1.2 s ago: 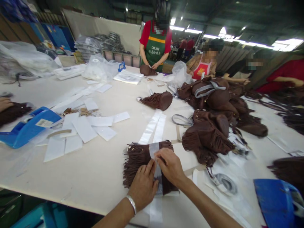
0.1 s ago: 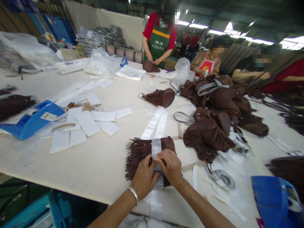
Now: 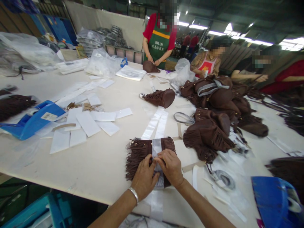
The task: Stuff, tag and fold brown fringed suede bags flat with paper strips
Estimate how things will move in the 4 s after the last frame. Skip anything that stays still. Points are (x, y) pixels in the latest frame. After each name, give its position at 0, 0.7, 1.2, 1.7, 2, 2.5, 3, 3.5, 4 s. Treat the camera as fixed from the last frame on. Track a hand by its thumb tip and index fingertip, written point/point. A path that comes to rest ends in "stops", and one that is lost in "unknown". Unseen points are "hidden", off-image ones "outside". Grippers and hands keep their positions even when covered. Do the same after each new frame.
brown fringed suede bag with paper band: (151, 161) (151, 162) (152, 162) (153, 161) (153, 161) (155, 162) (156, 161) stops
left hand: (156, 173)/(157, 160) (157, 173)/(157, 159) (156, 171)/(157, 159) (157, 170)/(158, 157) (158, 170)/(158, 164) (159, 172)/(158, 164) (160, 173)/(159, 165) (162, 174)/(161, 165) (163, 176)/(161, 164)
right hand: (157, 159)/(158, 160) (159, 164)/(156, 163) (158, 168)/(156, 167) (158, 169)/(156, 167) (163, 172)/(161, 170) (165, 194)/(165, 191) (165, 192)/(164, 190) (167, 192)/(166, 191) (169, 193)/(168, 190)

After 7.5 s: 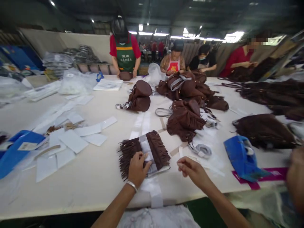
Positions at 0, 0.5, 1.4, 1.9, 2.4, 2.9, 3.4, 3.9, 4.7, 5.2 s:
piece of clear tape: (178, 163) (153, 159) (147, 157) (148, 158) (149, 159) (150, 160) (152, 160) hidden hidden hidden
left hand: (150, 162)/(148, 155) (150, 161)/(149, 154) (148, 161)/(148, 155) (148, 161)/(148, 157) (148, 161)/(149, 154) (149, 162)/(150, 155) (150, 163)/(151, 155) (150, 161)/(149, 152) (127, 166)/(128, 158) (140, 176)/(141, 167)
right hand: (182, 164)/(181, 165) (155, 159)/(155, 159) (150, 156)/(150, 156) (151, 155)/(152, 154) (151, 155)/(153, 153) (151, 159)/(154, 156) (155, 160)/(157, 157) (163, 148)/(165, 147) (164, 155)/(167, 155) (157, 162)/(155, 158)

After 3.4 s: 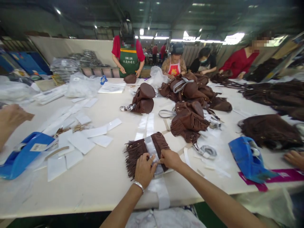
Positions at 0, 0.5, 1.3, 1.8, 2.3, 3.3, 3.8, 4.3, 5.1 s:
brown fringed suede bag with paper band: (148, 155) (151, 155) (150, 156) (149, 155) (149, 152) (149, 151) (150, 150) (148, 145) (150, 151)
left hand: (155, 164)/(155, 157) (155, 162)/(154, 153) (133, 167)/(133, 159) (146, 176)/(146, 168) (152, 174)/(150, 165) (151, 157)/(145, 143) (146, 141)/(144, 132) (144, 142)/(142, 133) (149, 152)/(150, 152)
right hand: (159, 161)/(162, 158) (167, 150)/(169, 148) (168, 156)/(170, 156) (162, 163)/(160, 159) (171, 166)/(160, 161) (160, 163)/(158, 150) (152, 143)/(155, 132) (155, 142)/(157, 132) (149, 134)/(148, 131)

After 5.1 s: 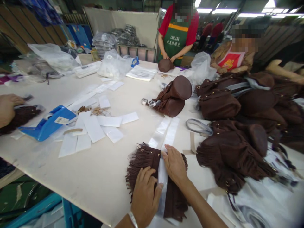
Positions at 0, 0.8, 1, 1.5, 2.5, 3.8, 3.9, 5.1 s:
brown fringed suede bag with paper band: (159, 181) (160, 183) (161, 184) (161, 181) (157, 185) (153, 200) (153, 200) (151, 203)
left hand: (158, 185)/(159, 183) (153, 199)/(153, 182) (154, 174)/(156, 159) (162, 162)/(168, 155) (166, 172)/(159, 169) (153, 212)/(152, 188) (154, 209)/(153, 187) (152, 200)/(146, 202)
right hand: (165, 154)/(166, 146) (168, 148)/(165, 152) (172, 153)/(168, 154) (178, 174)/(173, 166) (179, 178)/(173, 172) (187, 223)/(186, 207) (184, 224)/(183, 207) (170, 212)/(165, 199)

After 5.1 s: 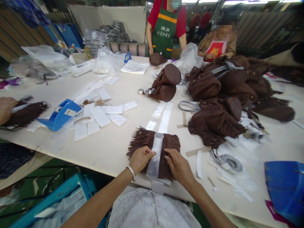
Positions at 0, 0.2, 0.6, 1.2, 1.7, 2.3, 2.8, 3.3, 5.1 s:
left hand: (155, 153)/(151, 156) (155, 153)/(151, 157) (155, 152)/(151, 156) (153, 153)/(152, 155) (152, 154)/(152, 153) (150, 156)/(151, 148) (135, 162)/(136, 157) (156, 152)/(148, 159) unknown
right hand: (169, 157)/(164, 151) (168, 157)/(164, 151) (169, 157)/(164, 151) (169, 157)/(164, 152) (163, 154)/(163, 156) (163, 151)/(163, 153) (169, 149)/(168, 150) (195, 173)/(192, 172) unknown

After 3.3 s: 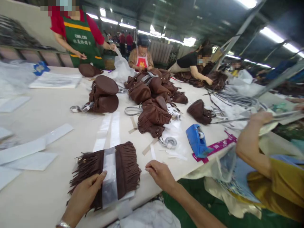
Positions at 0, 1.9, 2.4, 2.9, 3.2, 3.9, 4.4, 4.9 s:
brown fringed suede bag with paper band: (107, 177) hidden hidden (101, 179) (98, 180) (99, 179) (103, 176) (103, 173)
piece of clear tape: hidden hidden hidden (179, 163) (103, 186) (102, 183) hidden hidden

